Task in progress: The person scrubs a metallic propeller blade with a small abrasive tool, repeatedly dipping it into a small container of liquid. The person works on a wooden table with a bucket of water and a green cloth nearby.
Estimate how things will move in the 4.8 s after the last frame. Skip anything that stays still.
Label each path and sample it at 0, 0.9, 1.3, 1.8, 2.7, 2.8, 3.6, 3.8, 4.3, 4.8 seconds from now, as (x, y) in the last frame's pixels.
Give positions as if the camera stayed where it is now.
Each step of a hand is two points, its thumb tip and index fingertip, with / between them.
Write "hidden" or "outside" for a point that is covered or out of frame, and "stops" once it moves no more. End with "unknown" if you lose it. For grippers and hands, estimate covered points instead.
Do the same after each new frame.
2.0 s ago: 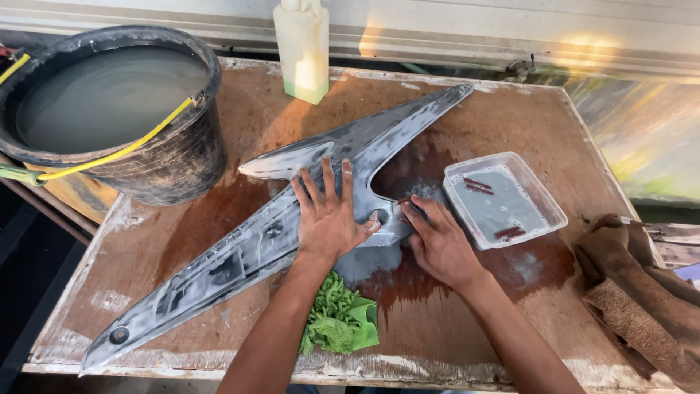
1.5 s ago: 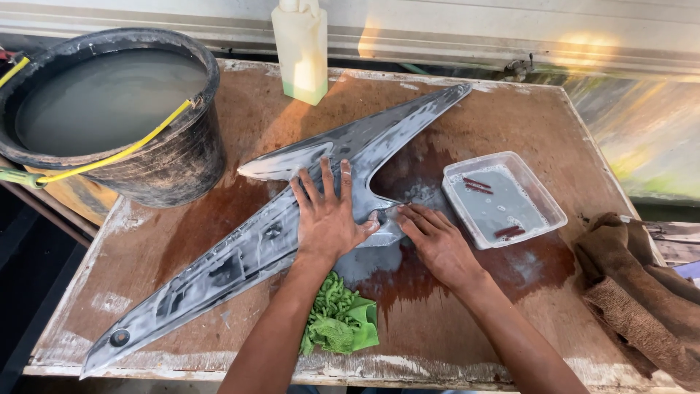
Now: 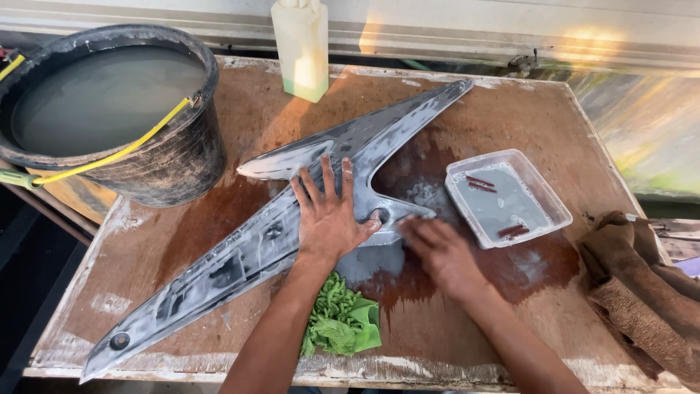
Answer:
small piece of sandpaper: hidden hidden hidden hidden (383, 219) (384, 218) (398, 206) (401, 203) (393, 207) (386, 212)
left hand: (376, 218)/(343, 163) (376, 214)/(342, 162) (383, 233)/(352, 164) (378, 249)/(355, 167) stops
right hand: (415, 249)/(401, 229) (412, 254)/(400, 231) (410, 244)/(395, 222) (418, 228)/(405, 209) (389, 240)/(380, 222) (404, 231)/(393, 214) (395, 238)/(381, 221) (413, 220)/(399, 205) (396, 235)/(387, 214) (398, 234)/(381, 216)

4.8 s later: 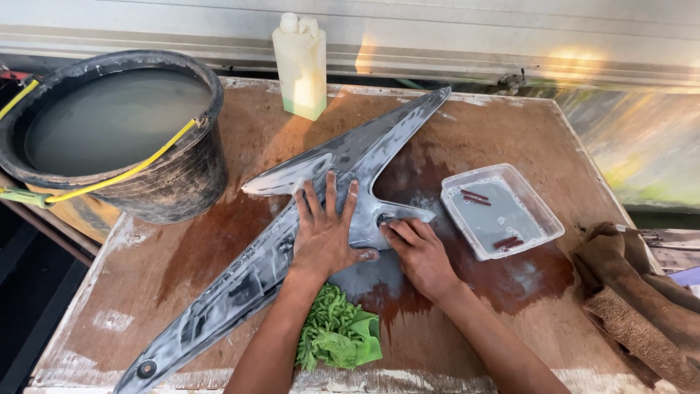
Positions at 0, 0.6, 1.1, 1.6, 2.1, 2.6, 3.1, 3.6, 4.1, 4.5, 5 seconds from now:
small piece of sandpaper: (383, 223) (397, 220) (409, 216) (385, 234) (418, 213) (396, 230) (417, 209) hidden hidden hidden hidden
left hand: (376, 259)/(353, 183) (377, 256)/(352, 184) (376, 256)/(352, 183) (377, 255)/(351, 183) (378, 247)/(351, 184) (378, 236)/(352, 183) (375, 244)/(350, 185) (375, 247)/(349, 184) (374, 256)/(343, 182) (369, 256)/(330, 183) (367, 252)/(319, 187)
right hand: (395, 245)/(378, 228) (396, 245)/(383, 231) (421, 229)/(407, 219) (399, 248)/(384, 236) (429, 229)/(418, 219) (405, 244)/(392, 229) (424, 222)/(414, 209) (409, 242)/(395, 229) (407, 242)/(393, 231) (415, 227)/(402, 214) (369, 219)/(353, 203)

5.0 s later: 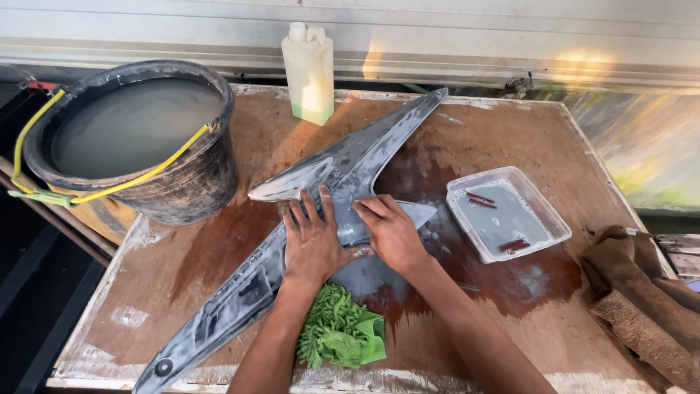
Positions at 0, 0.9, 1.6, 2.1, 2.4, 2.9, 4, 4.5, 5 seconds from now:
gray pronged blade-shaped panel: (319, 216) (319, 215) (332, 217) stops
left hand: (368, 255)/(322, 190) (368, 247)/(325, 192) (361, 201)/(323, 187) (377, 245)/(343, 185) (381, 257)/(347, 187) (380, 265)/(348, 187) (380, 265)/(348, 189) (381, 263)/(348, 190) (371, 269)/(349, 188)
right hand: (370, 221)/(355, 206) (394, 207)/(382, 203) (401, 236)/(387, 229) (405, 242)/(385, 225) (393, 226)/(374, 211) (394, 225)/(378, 214) (406, 240)/(386, 228) (403, 242)/(382, 223) (394, 242)/(373, 233)

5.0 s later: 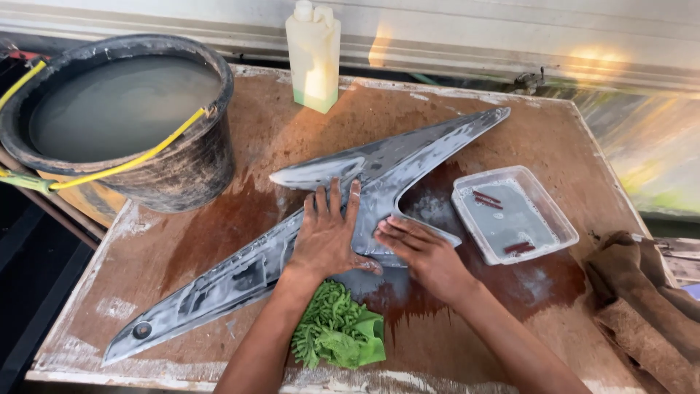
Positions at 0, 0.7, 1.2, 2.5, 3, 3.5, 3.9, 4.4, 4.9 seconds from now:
gray pronged blade-shaped panel: (335, 213) (338, 211) (343, 211) (344, 206) (345, 206) (344, 202) (346, 198) (346, 198) (353, 194)
left hand: (374, 271)/(353, 185) (360, 268)/(341, 188) (364, 262)/(342, 191) (351, 260)/(321, 192) (338, 264)/(308, 199) (336, 262)/(309, 208) (336, 252)/(312, 200) (334, 253)/(309, 199) (322, 258)/(306, 202)
right hand: (400, 245)/(377, 234) (376, 258)/(352, 244) (403, 250)/(377, 231) (407, 233)/(389, 211) (412, 237)/(396, 210) (388, 235)/(363, 211) (397, 240)/(372, 217) (419, 227)/(403, 198) (423, 231)/(407, 205)

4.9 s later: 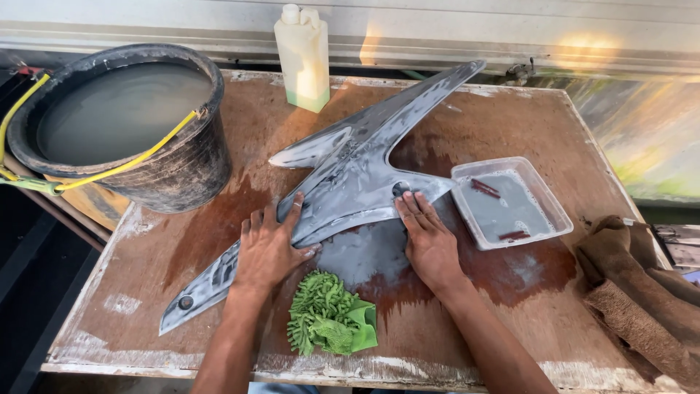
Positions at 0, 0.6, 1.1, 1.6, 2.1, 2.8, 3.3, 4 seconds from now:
gray pronged blade-shaped panel: (345, 189) (346, 195) (357, 194) stops
left hand: (316, 252)/(300, 198) (324, 252)/(310, 198) (335, 239)/(308, 188) (350, 249)/(315, 188) (350, 253)/(316, 191) (350, 249)/(318, 192) (350, 251)/(319, 194) (355, 247)/(318, 194)
right hand: (413, 223)/(396, 197) (365, 232)/(341, 216) (411, 208)/(396, 185) (386, 224)/(364, 204) (375, 242)/(347, 217) (384, 209)/(364, 191) (368, 225)/(337, 204) (376, 227)/(346, 210)

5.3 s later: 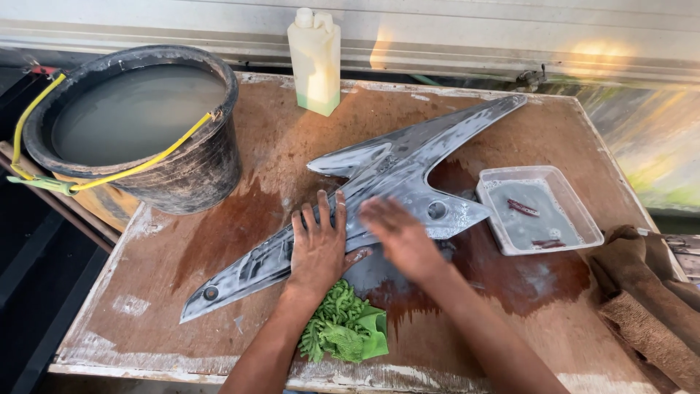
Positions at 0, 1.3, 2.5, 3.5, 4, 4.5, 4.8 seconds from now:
right hand: (384, 230)/(357, 212) (380, 238)/(358, 227) (402, 235)/(372, 219) (410, 234)/(389, 214) (419, 222)/(402, 207) (412, 227)/(390, 213) (407, 231)/(386, 216)

